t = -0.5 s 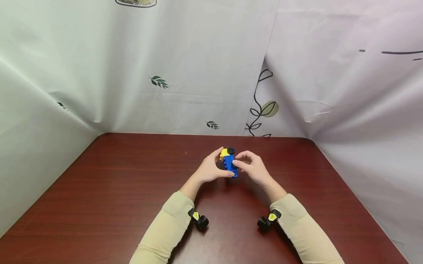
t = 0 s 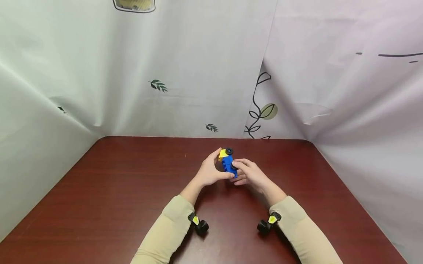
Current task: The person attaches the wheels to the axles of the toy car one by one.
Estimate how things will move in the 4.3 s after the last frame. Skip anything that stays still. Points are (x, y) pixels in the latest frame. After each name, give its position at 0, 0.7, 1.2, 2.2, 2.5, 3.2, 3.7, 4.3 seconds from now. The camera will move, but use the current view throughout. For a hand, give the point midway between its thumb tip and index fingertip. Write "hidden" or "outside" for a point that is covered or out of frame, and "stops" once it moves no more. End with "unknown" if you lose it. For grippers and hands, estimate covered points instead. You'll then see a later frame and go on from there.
left hand: (225, 161) (225, 161) (223, 161) (216, 156) (217, 157) (212, 154) (213, 155) (213, 160)
right hand: (230, 163) (231, 162) (231, 162) (227, 166) (229, 164) (235, 157) (238, 156) (238, 160)

